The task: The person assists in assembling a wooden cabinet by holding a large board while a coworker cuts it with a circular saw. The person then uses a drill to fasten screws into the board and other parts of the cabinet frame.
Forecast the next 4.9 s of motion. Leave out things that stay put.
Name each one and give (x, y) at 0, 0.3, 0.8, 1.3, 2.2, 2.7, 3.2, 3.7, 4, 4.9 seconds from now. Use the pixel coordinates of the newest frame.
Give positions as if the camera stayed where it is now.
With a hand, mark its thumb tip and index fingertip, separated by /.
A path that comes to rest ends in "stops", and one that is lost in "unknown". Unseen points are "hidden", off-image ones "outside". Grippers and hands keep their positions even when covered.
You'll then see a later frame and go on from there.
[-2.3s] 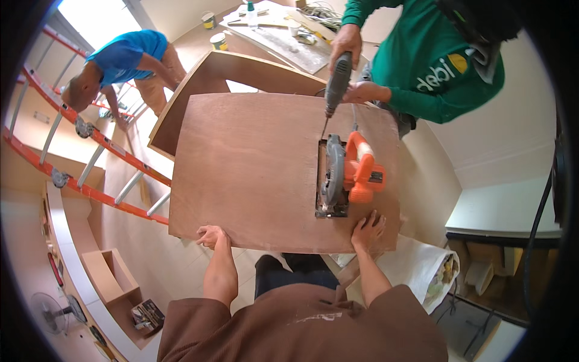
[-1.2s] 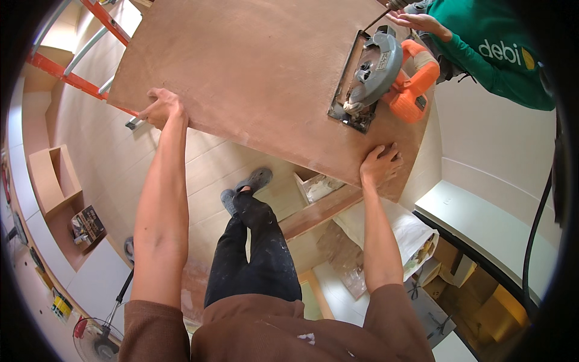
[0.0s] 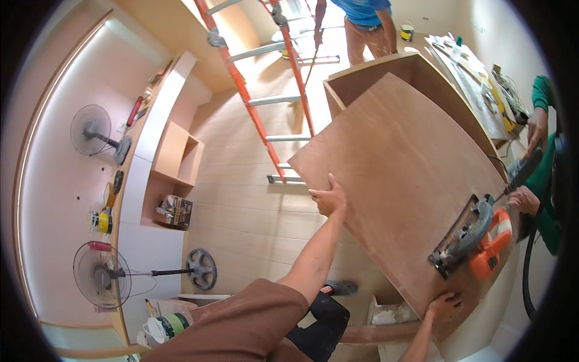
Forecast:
large plywood board: (412, 190) (422, 193) (422, 196) (433, 205) (431, 205) (423, 209) (411, 204) (406, 207) stops

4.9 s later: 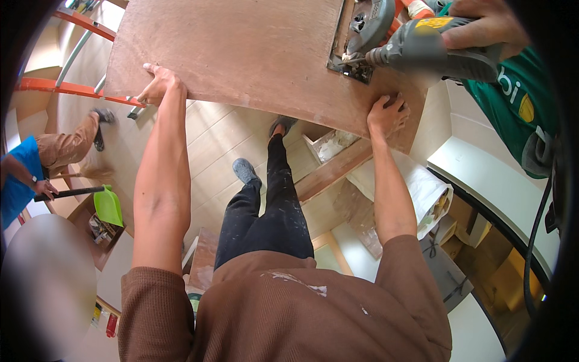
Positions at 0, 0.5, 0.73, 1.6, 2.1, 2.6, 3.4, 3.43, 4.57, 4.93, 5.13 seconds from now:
large plywood board: (267, 38) (264, 36) (263, 39) (261, 40) (271, 22) (284, 10) (289, 14) stops
right hand: (387, 97)/(402, 95) (387, 98)/(403, 96) (387, 97)/(402, 95) (388, 97)/(403, 95) (387, 100)/(401, 97) (361, 118)/(367, 113) (373, 127)/(369, 134) (374, 128)/(371, 134) (378, 124)/(381, 133) stops

